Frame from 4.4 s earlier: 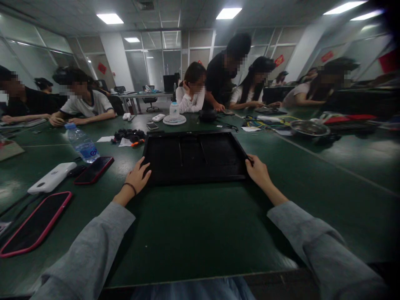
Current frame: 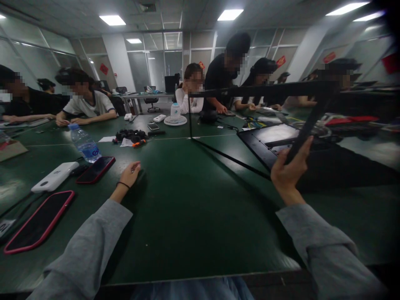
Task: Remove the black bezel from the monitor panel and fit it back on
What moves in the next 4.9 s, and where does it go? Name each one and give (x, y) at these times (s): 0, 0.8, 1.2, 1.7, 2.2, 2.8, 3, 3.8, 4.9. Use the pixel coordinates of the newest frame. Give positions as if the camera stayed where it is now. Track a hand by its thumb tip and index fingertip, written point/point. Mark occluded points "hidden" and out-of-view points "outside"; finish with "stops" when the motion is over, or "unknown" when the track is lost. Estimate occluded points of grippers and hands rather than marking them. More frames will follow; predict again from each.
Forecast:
black rectangular monitor bezel: (251, 129) (199, 142) (196, 141) (197, 159) (197, 164) (197, 163) (197, 164) (197, 164) (202, 149)
left hand: (141, 164)/(140, 163) (148, 163)/(147, 164) (146, 163)/(144, 161) (148, 171)/(146, 167) (149, 173)/(146, 170) (149, 171)/(147, 165) (155, 173)/(155, 167) (166, 188)/(164, 176) (161, 174)/(158, 173)

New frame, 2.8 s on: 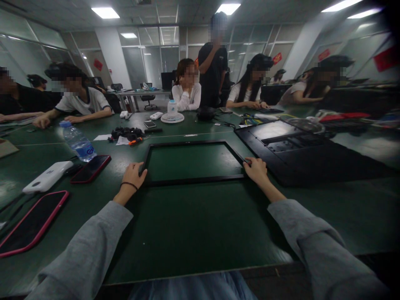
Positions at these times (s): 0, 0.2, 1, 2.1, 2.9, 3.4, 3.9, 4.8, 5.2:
black rectangular monitor bezel: (194, 161) (195, 161) (194, 161) (199, 146) (195, 137) (195, 149) (189, 155) stops
black monitor panel: (298, 149) (298, 149) (298, 149) hidden (193, 157) (186, 155) (186, 155) (189, 158) (189, 157)
left hand: (146, 169)/(144, 163) (152, 171)/(152, 166) (163, 186)/(161, 174) (158, 172)/(155, 171) (153, 167)/(149, 165) (155, 174)/(151, 170) (152, 183)/(148, 178) (140, 165)/(134, 166) (139, 168)/(135, 167)

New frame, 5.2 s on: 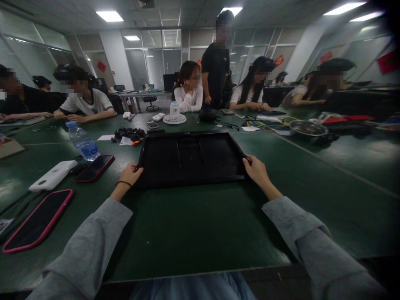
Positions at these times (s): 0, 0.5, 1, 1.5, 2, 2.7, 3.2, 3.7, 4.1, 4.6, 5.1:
left hand: (142, 168)/(138, 168) (147, 166)/(142, 165) (146, 168)/(141, 167) (145, 166)/(140, 166) (143, 165)/(138, 166) (159, 172)/(162, 164) (159, 172)/(162, 165) (158, 172)/(161, 164) (158, 171)/(155, 155) (158, 172)/(161, 164) (158, 171)/(161, 163)
right hand: (244, 159)/(244, 155) (244, 160)/(245, 156) (245, 159)/(245, 156) (245, 160)/(245, 156) (245, 162)/(245, 158) (226, 163)/(230, 151) (226, 163)/(229, 148) (226, 163)/(234, 146) (225, 165)/(222, 156) (225, 165)/(223, 157) (225, 164)/(224, 154)

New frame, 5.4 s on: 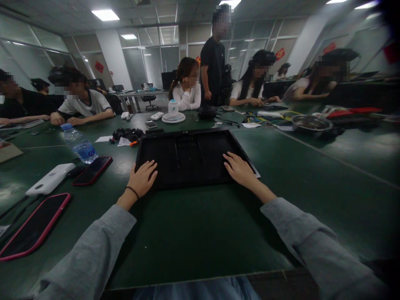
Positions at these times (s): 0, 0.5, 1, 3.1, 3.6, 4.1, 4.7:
black rectangular monitor bezel: (190, 156) (190, 156) (190, 157) hidden hidden hidden (198, 137)
black monitor panel: (190, 157) (190, 157) (190, 157) hidden (308, 151) stops
left hand: (156, 172)/(159, 163) (155, 171)/(156, 159) (156, 171)/(158, 163) (136, 164)/(132, 161) (136, 164)/(132, 161) (141, 164)/(133, 158) (140, 162)/(128, 154)
right hand: (226, 163)/(223, 154) (226, 162)/(227, 149) (227, 161)/(228, 146) unknown

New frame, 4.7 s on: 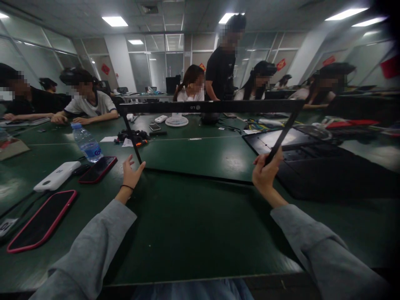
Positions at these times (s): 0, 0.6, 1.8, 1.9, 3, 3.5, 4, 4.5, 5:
black rectangular monitor bezel: (203, 142) (197, 145) (198, 144) (198, 145) (203, 144) (198, 145) (200, 141) (195, 162) (197, 159)
left hand: (145, 163)/(134, 155) (144, 163)/(144, 164) (145, 166)/(143, 161) (145, 166)/(143, 161) (147, 166)/(145, 159) (143, 165)/(140, 159) (145, 165)/(140, 158) (145, 172)/(146, 168) (146, 170)/(146, 165)
right hand: (262, 158)/(275, 144) (248, 159)/(251, 150) (248, 162)/(249, 156) (248, 162)/(249, 156) (253, 160)/(255, 153) (246, 162)/(248, 155) (249, 161)/(252, 153) (244, 168)/(243, 164) (247, 166)/(246, 161)

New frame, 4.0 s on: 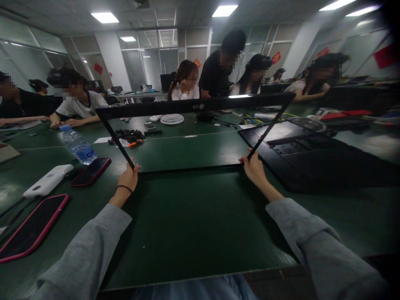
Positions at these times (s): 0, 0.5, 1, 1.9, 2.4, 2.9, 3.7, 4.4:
black rectangular monitor bezel: (193, 138) (190, 159) (192, 156) (192, 161) (188, 155) (182, 132) (189, 141) (194, 152)
black monitor panel: (299, 152) (299, 152) (299, 152) (299, 152) (287, 153) (276, 154) (191, 156) (191, 156)
left hand: (138, 165)/(133, 158) (139, 172)/(140, 168) (140, 170)/(140, 165) (162, 186)/(160, 176) (157, 176)/(154, 174) (149, 166)/(147, 164) (153, 172)/(149, 168) (160, 183)/(155, 179)
right hand: (244, 157)/(247, 148) (240, 163)/(238, 159) (242, 162)/(241, 156) (286, 159)/(302, 152) unknown

